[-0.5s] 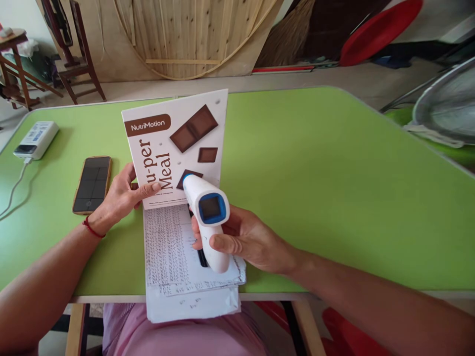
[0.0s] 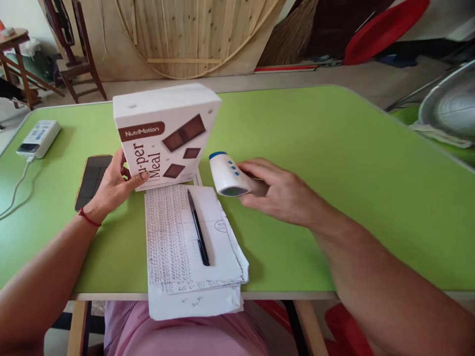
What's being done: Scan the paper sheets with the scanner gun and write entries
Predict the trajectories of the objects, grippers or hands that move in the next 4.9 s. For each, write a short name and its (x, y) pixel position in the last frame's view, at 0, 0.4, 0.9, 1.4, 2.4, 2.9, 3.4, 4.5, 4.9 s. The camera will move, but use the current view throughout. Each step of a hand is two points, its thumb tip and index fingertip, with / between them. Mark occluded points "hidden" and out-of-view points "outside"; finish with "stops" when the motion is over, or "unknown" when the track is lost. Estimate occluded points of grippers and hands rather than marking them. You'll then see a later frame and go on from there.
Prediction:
white and blue scanner gun: (233, 178) (219, 184) (225, 185) stops
black pen: (198, 227) (198, 227) (198, 227) (200, 253) (238, 215) (239, 216) (239, 214) (241, 214) (244, 210)
right hand: (237, 194)/(226, 172) (227, 194)/(213, 175) (209, 214)/(189, 211) (211, 226)/(210, 236) (203, 213)/(207, 219) (203, 215)/(207, 220) (204, 213)/(209, 219) (204, 212)/(211, 218) (207, 210)/(214, 216)

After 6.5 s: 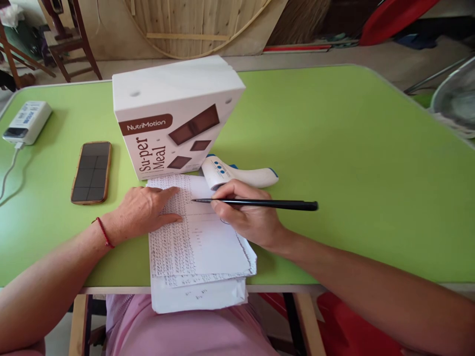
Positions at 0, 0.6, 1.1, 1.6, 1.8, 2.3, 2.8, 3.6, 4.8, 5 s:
white NutriMotion meal box: (175, 121) (175, 121) (172, 125) (177, 120) (190, 144) (192, 145) (195, 142) (194, 142) (194, 140) (192, 139)
white and blue scanner gun: (234, 175) (234, 175) (223, 175) (316, 178) (243, 216) (219, 215) (220, 215) (220, 215) (222, 214) (232, 213)
black pen: (255, 203) (222, 229) (240, 262) stops
left hand: (178, 217)/(174, 191) (160, 173)/(133, 152) (157, 166)/(141, 138) (154, 160)/(138, 143) (167, 173)/(153, 152) (174, 185)/(164, 161) (175, 180)/(171, 165) (175, 181)/(171, 165) (175, 180)/(164, 161) (173, 178)/(162, 160)
right hand: (215, 202)/(221, 208) (218, 206)/(200, 202) (237, 184)/(224, 163) (255, 219)/(244, 179) (231, 251)/(213, 227) (207, 252)/(197, 230) (209, 246)/(200, 233) (208, 246)/(201, 233) (214, 244)/(205, 232) (221, 238)/(215, 225)

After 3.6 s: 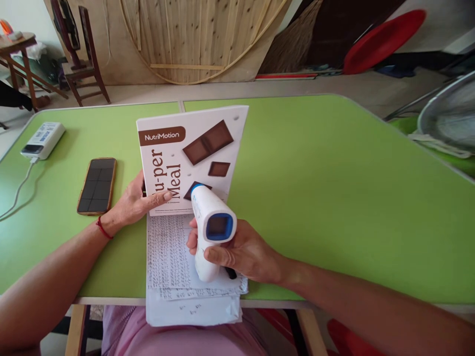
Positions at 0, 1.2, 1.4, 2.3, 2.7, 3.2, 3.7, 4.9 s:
white NutriMotion meal box: (191, 161) (191, 160) (189, 158) (175, 143) stops
white and blue scanner gun: (212, 226) (214, 226) (222, 225) (222, 188) (225, 189) (229, 187) stops
black pen: (230, 272) (230, 272) (230, 272) (230, 272) (230, 272) (230, 272) (208, 210) (246, 217)
left hand: (173, 195)/(171, 181) (174, 194)/(164, 177) (172, 192)/(163, 176) (150, 176)/(127, 148) (186, 257)/(181, 207) (189, 244)/(184, 199) (191, 242)/(188, 206) (191, 242)/(186, 217)
right hand: (202, 255)/(197, 244) (207, 254)/(201, 243) (213, 248)/(209, 237) (230, 196)/(215, 182) (235, 196)/(217, 181) (238, 196)/(221, 179) (212, 217)/(201, 208) (209, 213)/(210, 218)

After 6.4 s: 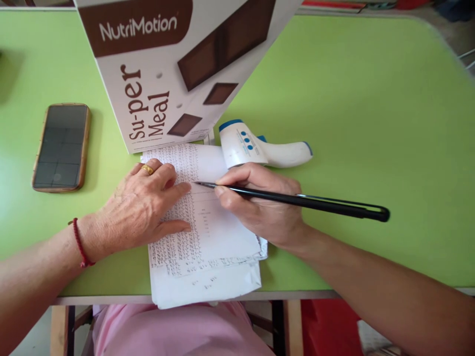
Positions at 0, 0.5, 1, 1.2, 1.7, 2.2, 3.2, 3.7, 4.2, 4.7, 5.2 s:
white NutriMotion meal box: (179, 66) (179, 66) (179, 66) (179, 66) (179, 66) (179, 66) (176, 45) outside (185, 94) (187, 92) (186, 89)
white and blue scanner gun: (258, 148) (258, 148) (258, 148) (258, 148) (258, 148) (258, 148) (258, 148) (241, 145) (232, 165) (215, 202) (217, 200)
black pen: (293, 200) (297, 200) (302, 197) (301, 197) (299, 195) (299, 196) (231, 259) stops
left hand: (187, 221)/(183, 191) (187, 222)/(183, 192) (186, 222)/(183, 191) (185, 221)/(182, 190) (186, 221)/(181, 190) (186, 222)/(184, 191) (159, 135)/(122, 74) (134, 123)/(95, 81) (151, 144)/(132, 117) (160, 152)/(146, 124) (163, 153)/(152, 127)
right hand: (219, 186)/(223, 195) (219, 187)/(225, 195) (222, 183)/(230, 194) (221, 184)/(229, 194) (221, 183)/(228, 191) (221, 183)/(226, 193) (253, 177)/(219, 171) (249, 159)/(242, 137) unknown

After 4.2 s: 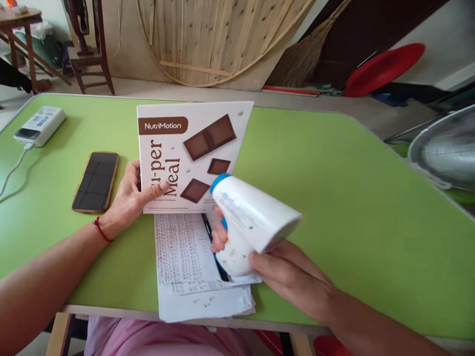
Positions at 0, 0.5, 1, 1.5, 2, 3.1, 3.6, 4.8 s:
white NutriMotion meal box: (192, 156) (193, 155) (193, 155) (194, 155) (192, 155) (185, 137) stops
white and blue scanner gun: (227, 204) (213, 228) (214, 227) (213, 227) (215, 228) (232, 191) (242, 192) (242, 192)
black pen: (215, 253) (215, 253) (215, 253) (215, 253) (215, 253) (215, 253) (215, 253) (258, 224)
left hand: (169, 184)/(155, 164) (175, 190)/(164, 170) (177, 190)/(169, 172) (177, 193)/(170, 172) (166, 205)/(169, 174) (155, 176)/(136, 147) (184, 243)/(186, 221) (187, 247)/(189, 223)

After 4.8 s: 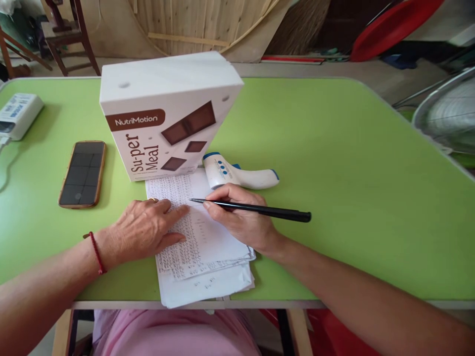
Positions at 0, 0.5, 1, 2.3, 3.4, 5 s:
black pen: (251, 209) (250, 209) (252, 208) (257, 206) (256, 207) (219, 234)
right hand: (204, 203)/(209, 206) (204, 203)/(210, 208) (206, 202)/(211, 206) (209, 201)/(215, 206) (208, 200)/(214, 205) (228, 213)/(200, 205)

